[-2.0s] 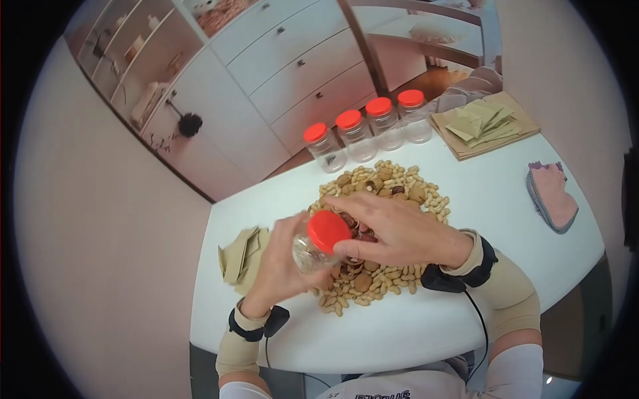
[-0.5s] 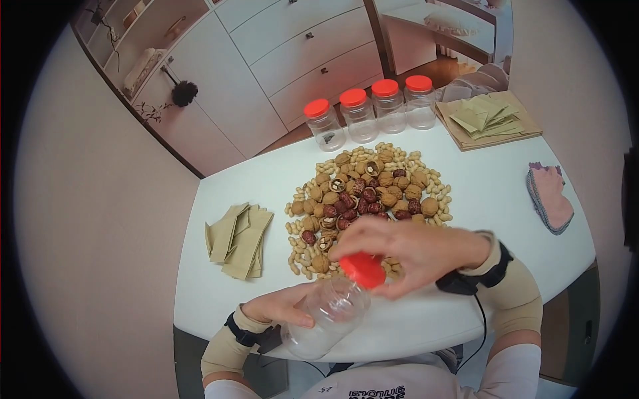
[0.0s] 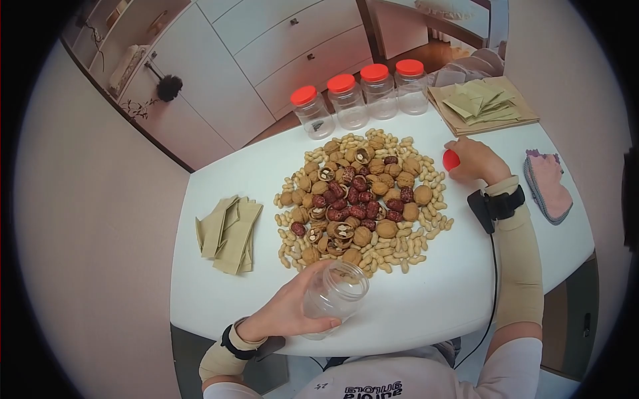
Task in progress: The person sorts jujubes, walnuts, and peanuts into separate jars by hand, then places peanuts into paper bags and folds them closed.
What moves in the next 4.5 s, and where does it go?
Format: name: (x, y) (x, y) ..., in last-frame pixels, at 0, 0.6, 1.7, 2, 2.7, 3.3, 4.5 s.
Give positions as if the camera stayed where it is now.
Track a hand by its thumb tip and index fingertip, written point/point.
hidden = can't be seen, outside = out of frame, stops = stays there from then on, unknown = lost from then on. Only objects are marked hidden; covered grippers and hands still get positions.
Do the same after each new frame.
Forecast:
dark red jujube: (406, 195) (406, 192) (323, 300) (323, 299) hidden hidden hidden
left hand: (336, 324)/(328, 260) (344, 316)/(321, 250) (343, 316)/(318, 251) stops
right hand: (457, 174)/(450, 149) (411, 201)/(403, 188) (399, 213)/(387, 202) (402, 208)/(393, 202) (397, 214)/(386, 209) (371, 228)/(363, 218) (374, 213)/(368, 200)

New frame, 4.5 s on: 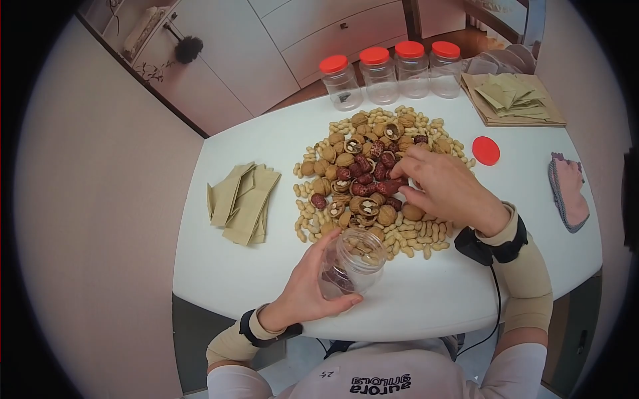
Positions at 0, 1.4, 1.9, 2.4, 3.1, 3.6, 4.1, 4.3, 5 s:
clear plastic jar: (351, 264) (351, 267) (350, 266) (351, 266) (349, 268) (350, 267) (348, 266) (347, 270) (318, 277)
left hand: (358, 300)/(337, 230) (359, 302)/(335, 231) (357, 301)/(334, 231) (358, 301)/(334, 231) (357, 302)/(332, 230) (357, 303)/(332, 232) (356, 303)/(331, 232) (352, 305)/(331, 231) (334, 308)/(304, 242)
right hand: (406, 192)/(401, 177) (391, 195)/(375, 187) (395, 187)/(391, 183) (394, 197)/(387, 189) (399, 195)/(385, 183) (404, 206)/(400, 198) (366, 242)/(351, 227) (398, 187)/(388, 174) (373, 208)/(363, 193)

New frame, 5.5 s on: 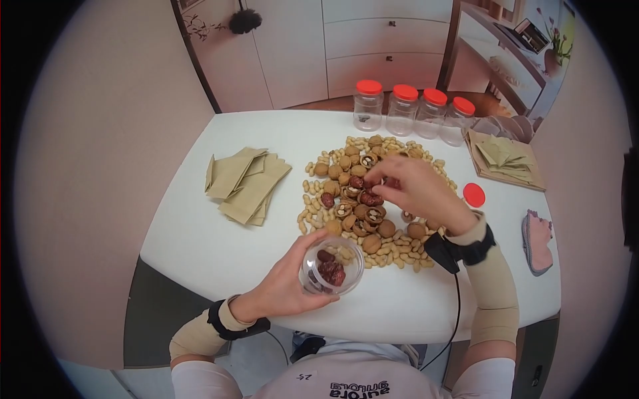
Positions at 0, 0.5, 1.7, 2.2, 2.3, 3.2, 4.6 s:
clear plastic jar: (329, 266) (327, 266) (293, 244) (305, 236) (310, 234) (313, 238) (316, 237)
dark red jujube: (327, 200) (327, 200) hidden (318, 190) hidden hidden hidden
left hand: (333, 298)/(325, 230) (332, 298)/(322, 227) (305, 271)/(283, 211) (317, 266)/(297, 205) (321, 264)/(301, 204) (321, 271)/(301, 207) (325, 270)/(303, 206)
right hand: (379, 188)/(372, 179) (368, 202)/(370, 193) (336, 206)/(329, 197) (328, 198)/(315, 183) (332, 197)/(316, 182) (365, 188)/(353, 179) (375, 190)/(369, 183)

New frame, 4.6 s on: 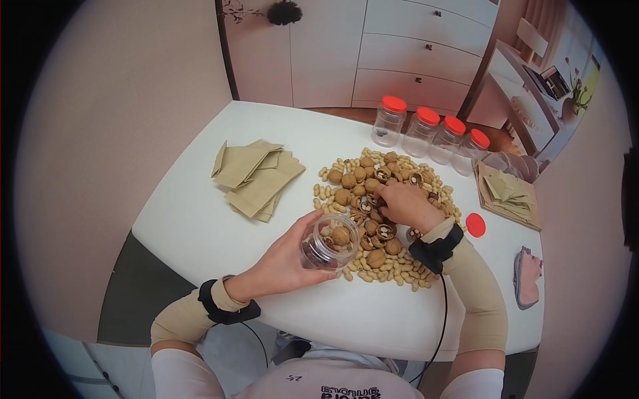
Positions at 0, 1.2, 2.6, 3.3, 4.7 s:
right hand: (387, 206)/(382, 198) (394, 190)/(392, 188) (412, 211)/(405, 198) (373, 208)/(363, 192) (377, 204)/(369, 189)

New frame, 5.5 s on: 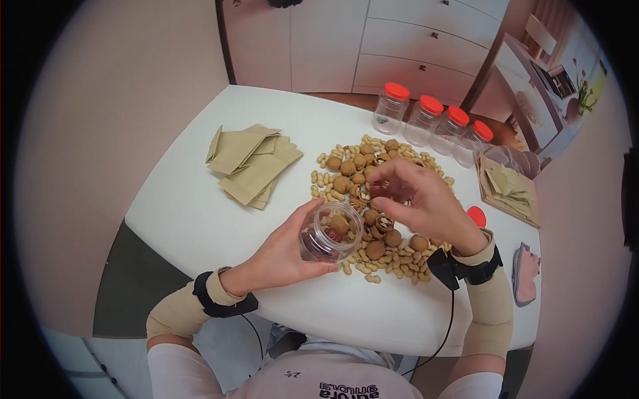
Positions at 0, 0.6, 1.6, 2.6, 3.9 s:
dark red jujube: hidden (384, 200) (384, 200) (384, 187) hidden
right hand: (377, 203)/(371, 185) (402, 208)/(396, 194) (401, 194)/(394, 186) (386, 198)/(379, 183) (403, 193)/(400, 181)

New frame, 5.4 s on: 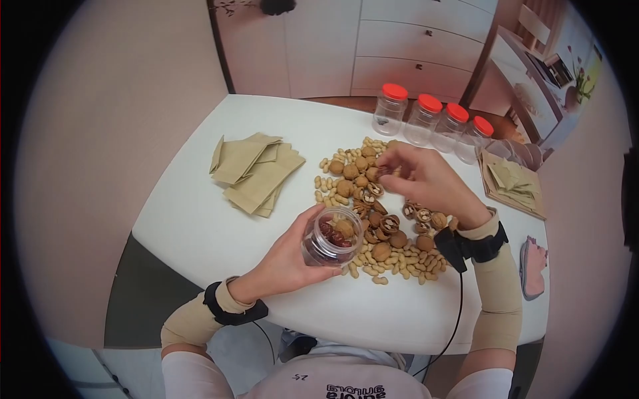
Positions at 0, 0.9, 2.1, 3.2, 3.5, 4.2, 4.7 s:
clear plastic jar: (330, 238) (329, 241) (349, 257) (391, 305) (399, 254) (411, 240) (387, 112)
red jar lid: hidden hidden (484, 214) (484, 290) (458, 253) (464, 239) (437, 83)
left hand: (339, 273)/(325, 206) (339, 275)/(324, 207) (355, 286)/(351, 213) (399, 311)/(417, 257) (398, 284)/(411, 212) (410, 269)/(421, 198) (410, 130)/(385, 79)
right hand: (387, 182)/(385, 169) (438, 190)/(436, 182) (479, 221)/(481, 205) (454, 312)/(438, 255) (425, 270)/(431, 223) (425, 258)/(431, 214) (457, 165)/(455, 146)

